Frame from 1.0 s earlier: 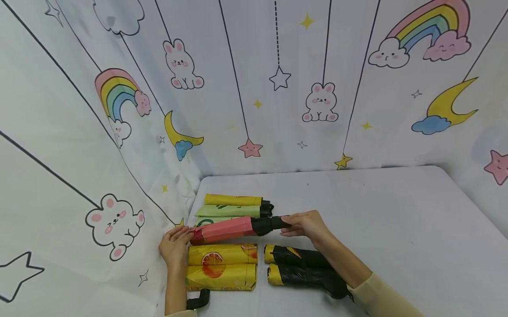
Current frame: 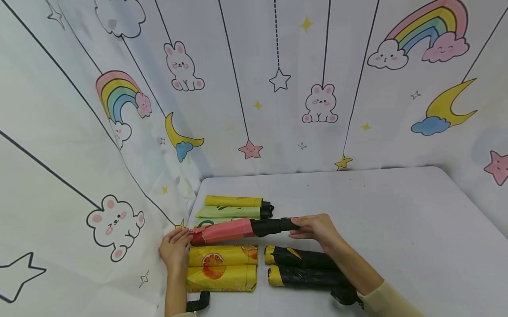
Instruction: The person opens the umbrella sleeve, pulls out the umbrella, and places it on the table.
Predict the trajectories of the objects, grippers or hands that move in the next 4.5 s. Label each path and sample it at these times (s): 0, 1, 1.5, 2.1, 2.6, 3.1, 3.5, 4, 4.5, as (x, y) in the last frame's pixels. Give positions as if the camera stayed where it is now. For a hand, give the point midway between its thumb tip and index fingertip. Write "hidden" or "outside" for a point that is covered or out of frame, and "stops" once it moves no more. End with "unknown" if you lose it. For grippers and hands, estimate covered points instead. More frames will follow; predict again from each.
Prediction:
black umbrella with red tip: (273, 226) (277, 226) (283, 226) (289, 225) (295, 227) (300, 230) (304, 233) (309, 238) (310, 240)
right hand: (293, 222) (303, 222) (311, 224) (323, 224) (332, 227) (340, 230) (345, 233) (351, 237) (352, 239)

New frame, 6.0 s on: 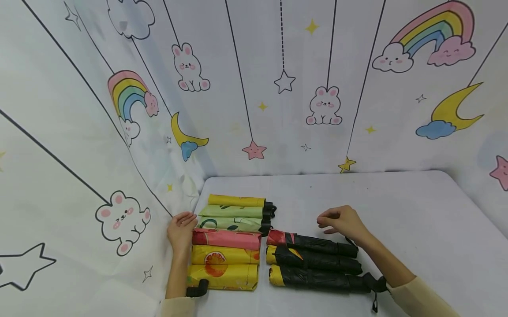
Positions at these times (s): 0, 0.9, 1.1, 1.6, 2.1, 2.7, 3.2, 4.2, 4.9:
green avocado-print umbrella sleeve: (229, 224) (229, 224) (229, 224) (229, 224) (224, 220) (220, 221) (218, 218) stops
black umbrella with pink tip: (266, 226) (266, 226) (266, 226) (266, 226) (265, 227) (264, 226) (260, 218) stops
right hand: (321, 222) (282, 224) (278, 226) (270, 228) (271, 232) (270, 225) (261, 215) (263, 215) (266, 213)

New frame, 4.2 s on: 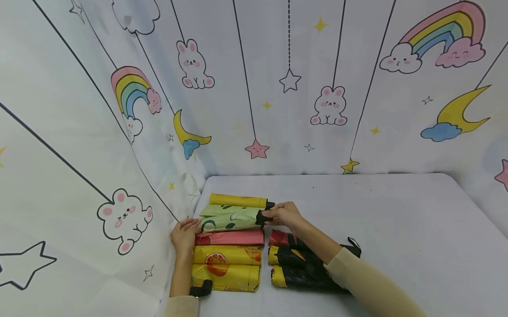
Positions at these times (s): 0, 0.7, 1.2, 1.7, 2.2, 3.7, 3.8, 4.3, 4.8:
black umbrella with pink tip: (263, 217) (264, 217) (264, 216) (266, 217) (269, 216) (277, 216) (277, 216) (280, 217) (283, 219)
right hand: (266, 215) (268, 213) (271, 213) (273, 213) (276, 214) (295, 214) (296, 213) (301, 214) (305, 216)

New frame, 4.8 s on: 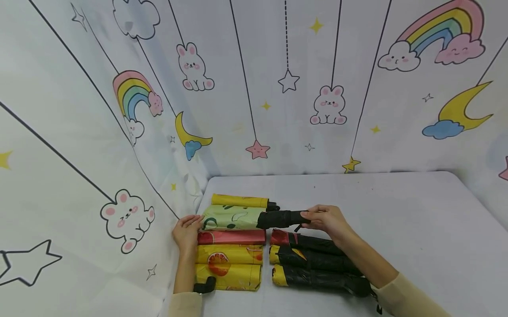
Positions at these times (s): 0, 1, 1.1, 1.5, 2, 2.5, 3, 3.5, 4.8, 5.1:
black umbrella with pink tip: (283, 218) (292, 218) (292, 217) (296, 215) (309, 219) (317, 224) (318, 227) (317, 233) (292, 231) (292, 231)
left hand: (198, 218) (195, 219) (196, 219) (194, 219) (193, 219) (196, 220) (197, 220) (198, 219) (200, 208) (202, 208)
right hand: (305, 215) (321, 215) (323, 215) (331, 215) (346, 218) (355, 223) (356, 225) (352, 234) (293, 210) (283, 211)

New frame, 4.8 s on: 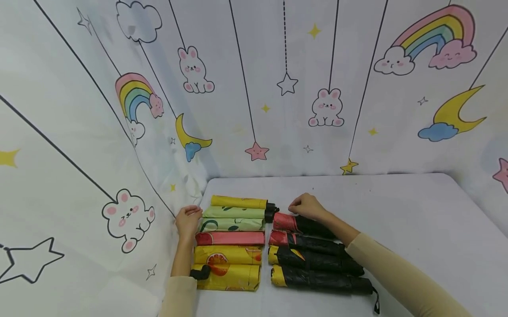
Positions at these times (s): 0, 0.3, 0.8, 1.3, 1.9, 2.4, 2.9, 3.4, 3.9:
black umbrella with yellow tip: (270, 214) (270, 214) (270, 214) (268, 215) (266, 213) (263, 207) (259, 205) (259, 205) (263, 202)
right hand: (291, 211) (282, 212) (274, 216) (275, 220) (273, 219) (266, 205) (262, 202) (260, 203) (268, 199)

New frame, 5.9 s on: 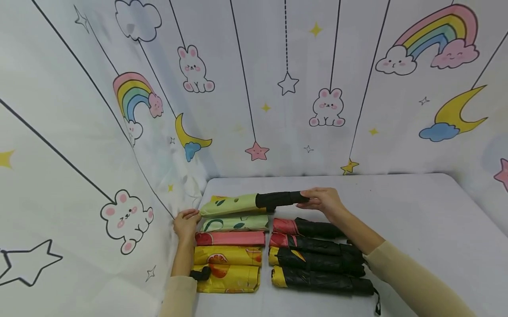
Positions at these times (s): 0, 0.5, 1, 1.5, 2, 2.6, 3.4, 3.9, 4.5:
black umbrella with yellow tip: (281, 199) (286, 199) (291, 200) (296, 201) (301, 205) (309, 210) (314, 213) stops
left hand: (198, 213) (199, 214) (199, 215) (199, 215) (198, 214) (197, 215) (197, 215) (199, 208) (205, 203)
right hand: (304, 194) (313, 195) (321, 197) (329, 199) (338, 202) (346, 206) (351, 213) (345, 214) (324, 207)

